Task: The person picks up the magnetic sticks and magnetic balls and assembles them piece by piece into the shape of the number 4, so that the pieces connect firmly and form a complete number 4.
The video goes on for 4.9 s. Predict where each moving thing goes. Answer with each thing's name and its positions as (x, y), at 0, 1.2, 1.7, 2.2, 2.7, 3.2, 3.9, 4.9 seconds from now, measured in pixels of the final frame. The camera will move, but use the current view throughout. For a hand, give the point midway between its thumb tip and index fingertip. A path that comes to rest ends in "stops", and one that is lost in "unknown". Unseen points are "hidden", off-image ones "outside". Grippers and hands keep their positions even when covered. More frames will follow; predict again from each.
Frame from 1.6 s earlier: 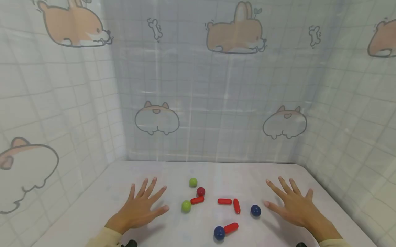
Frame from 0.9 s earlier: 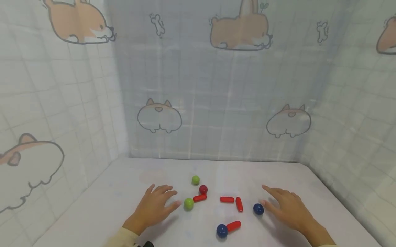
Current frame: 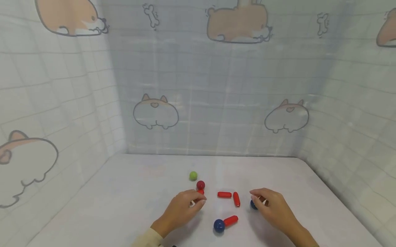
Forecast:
dark blue magnetic ball: (219, 226) (219, 227) (219, 226) (217, 228) (217, 228) (216, 225) (212, 218) (211, 207)
left hand: (201, 203) (217, 231) (216, 231) (214, 233) (215, 235) (217, 233) (213, 222) (210, 209)
right hand: (246, 198) (226, 227) stops

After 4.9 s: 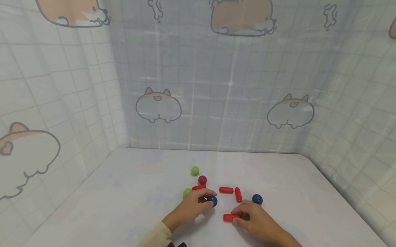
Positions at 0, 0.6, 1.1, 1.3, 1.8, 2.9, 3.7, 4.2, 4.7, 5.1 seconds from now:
red magnetic stick: (231, 218) (231, 217) (233, 217) (234, 212) (234, 212) (232, 210) (224, 206) (221, 216) stops
left hand: (211, 201) (212, 201) (212, 201) (211, 201) (210, 199) (209, 194) (208, 192) (209, 195) (211, 198) (212, 198)
right hand: (226, 221) (227, 221) (228, 221) (229, 218) (230, 216) (224, 214) (216, 205) (214, 210) stops

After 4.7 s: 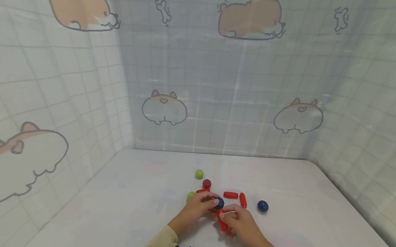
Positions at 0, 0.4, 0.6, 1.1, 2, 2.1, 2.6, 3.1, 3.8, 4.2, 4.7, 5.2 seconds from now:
red magnetic stick: (223, 220) (223, 218) (223, 219) (220, 218) (219, 217) (219, 217) (217, 219) stops
right hand: (216, 216) (216, 214) (217, 214) (215, 217) (214, 216) (213, 217) (213, 219) (228, 208) (253, 195) (258, 193) (262, 196) (257, 204)

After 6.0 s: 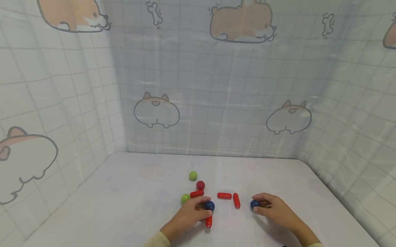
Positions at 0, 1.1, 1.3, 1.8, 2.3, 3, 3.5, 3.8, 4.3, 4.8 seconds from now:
dark blue magnetic ball: (255, 205) (255, 203) (253, 202) (244, 205) (237, 208) (224, 220) (218, 230) (214, 234) stops
right hand: (248, 207) (247, 203) (244, 202) (236, 206) (229, 208) (217, 220) (211, 230) (208, 236) stops

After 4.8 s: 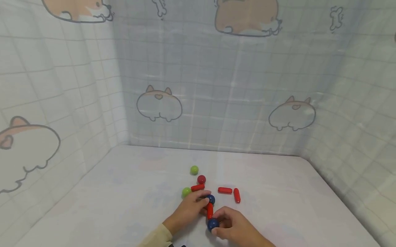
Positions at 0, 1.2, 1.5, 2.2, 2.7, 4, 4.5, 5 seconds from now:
dark blue magnetic ball: (210, 200) (211, 199) (213, 199) (211, 194) (210, 193) stops
red magnetic stick: (210, 211) (211, 211) (212, 209) (212, 204) (211, 203) (209, 201) stops
dark blue magnetic ball: (213, 224) (213, 225) (213, 224) (213, 219) (211, 217) (208, 214) stops
left hand: (206, 199) (205, 198) (205, 199) (207, 215) stops
right hand: (207, 227) (207, 226) (205, 224) (206, 220) (209, 217) (239, 193) (231, 195) (231, 197)

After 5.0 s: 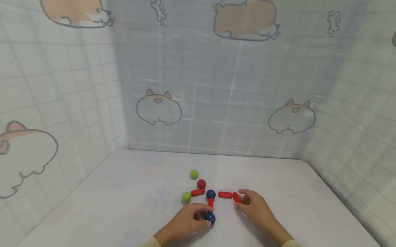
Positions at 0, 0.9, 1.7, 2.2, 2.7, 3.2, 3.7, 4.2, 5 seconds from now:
red magnetic stick: (237, 199) (241, 202) (242, 204) (244, 204) (244, 202) (236, 203) (226, 213) (225, 214) (223, 217)
right hand: (232, 201) (239, 208) (233, 205) (235, 205) (235, 202) (228, 205) (217, 215) (215, 216) (214, 219)

